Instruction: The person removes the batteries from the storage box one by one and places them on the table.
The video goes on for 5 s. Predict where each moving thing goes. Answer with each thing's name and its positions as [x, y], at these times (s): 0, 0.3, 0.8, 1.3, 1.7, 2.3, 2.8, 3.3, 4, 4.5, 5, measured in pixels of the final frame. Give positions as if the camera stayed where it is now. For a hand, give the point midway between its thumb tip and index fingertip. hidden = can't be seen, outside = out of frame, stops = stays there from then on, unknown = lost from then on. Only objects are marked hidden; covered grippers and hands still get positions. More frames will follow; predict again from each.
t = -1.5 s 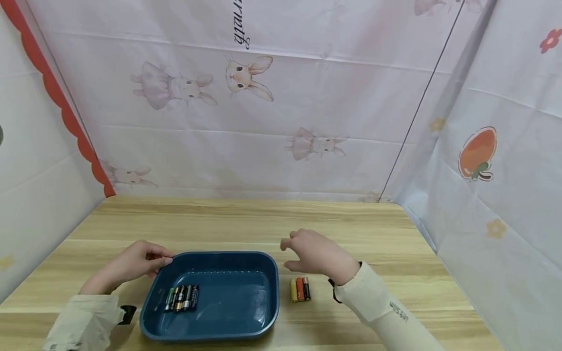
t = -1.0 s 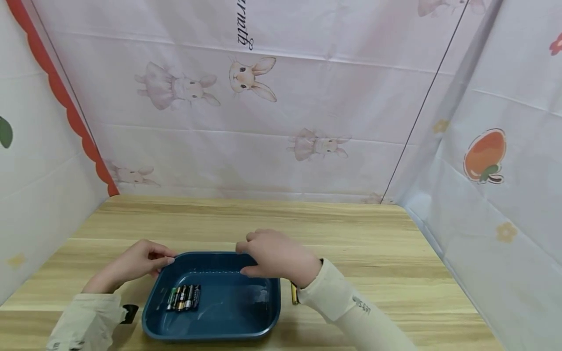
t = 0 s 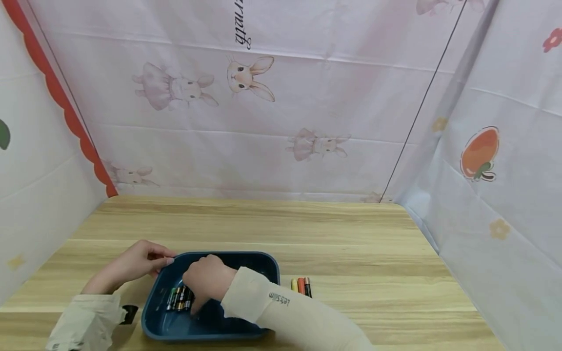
black battery: hidden hidden hidden hidden hidden [221, 279] [242, 264] [272, 257] [304, 266] [314, 284] [313, 288]
right hand: [188, 301] [187, 301] [188, 303] [192, 305] [200, 301] [214, 280] [237, 267] [267, 261] [300, 269] [310, 288] [309, 291]

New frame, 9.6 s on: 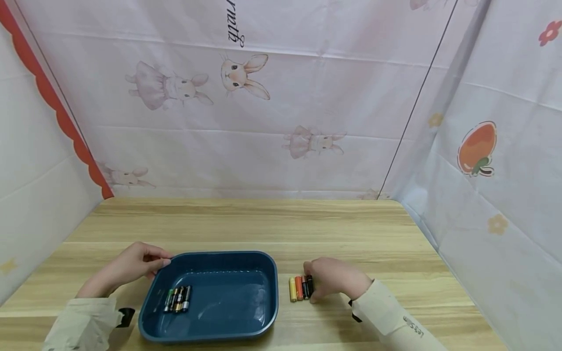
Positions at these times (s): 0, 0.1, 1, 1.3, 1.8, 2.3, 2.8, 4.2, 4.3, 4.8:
right hand: [306, 291] [305, 291] [308, 290] [301, 273] [259, 254] [213, 263] [181, 287] [181, 304] [182, 304] [191, 302]

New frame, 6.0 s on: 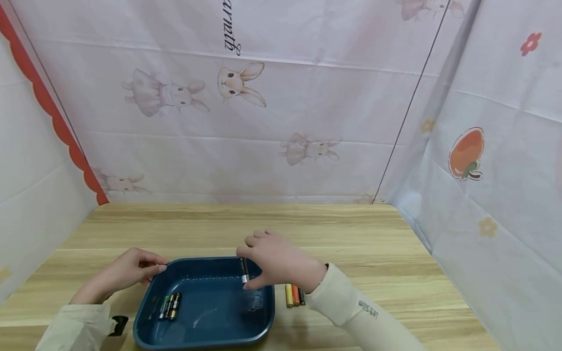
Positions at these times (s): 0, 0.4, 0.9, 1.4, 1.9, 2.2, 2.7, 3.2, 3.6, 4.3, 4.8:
black and silver battery: [244, 271] [264, 271] [304, 274] [314, 289] [313, 295] stops
right hand: [239, 272] [259, 272] [299, 276] [310, 290] [309, 296] [309, 296] [309, 297] [307, 296] [298, 282] [215, 277] [171, 300]

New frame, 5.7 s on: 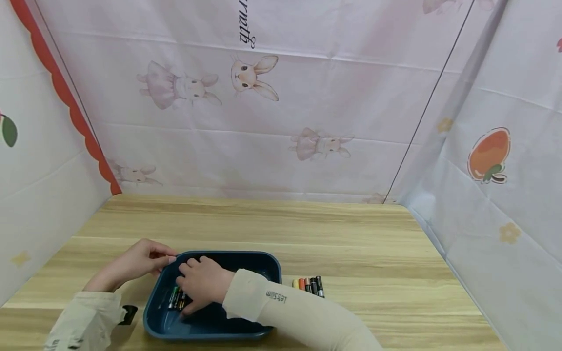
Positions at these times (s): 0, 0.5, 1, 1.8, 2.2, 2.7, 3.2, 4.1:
black and copper battery: [183, 303] [181, 298] [184, 305] [207, 284] [236, 262] [287, 256] [321, 264] [326, 285]
right hand: [178, 298] [174, 292] [176, 299] [203, 281] [233, 261] [282, 259] [316, 265] [320, 286]

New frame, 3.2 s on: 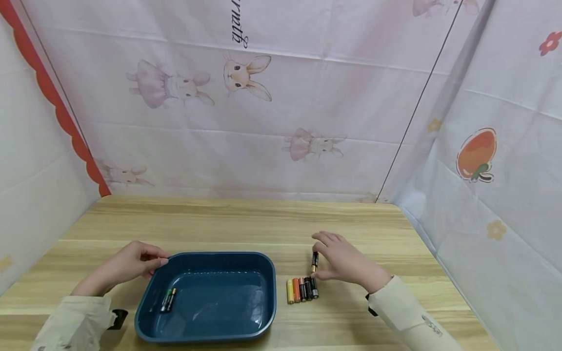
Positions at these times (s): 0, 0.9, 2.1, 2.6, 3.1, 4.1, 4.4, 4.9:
black and copper battery: [314, 262] [319, 283] stops
right hand: [310, 264] [314, 284] [304, 277] [255, 261] [206, 281] [166, 300] stops

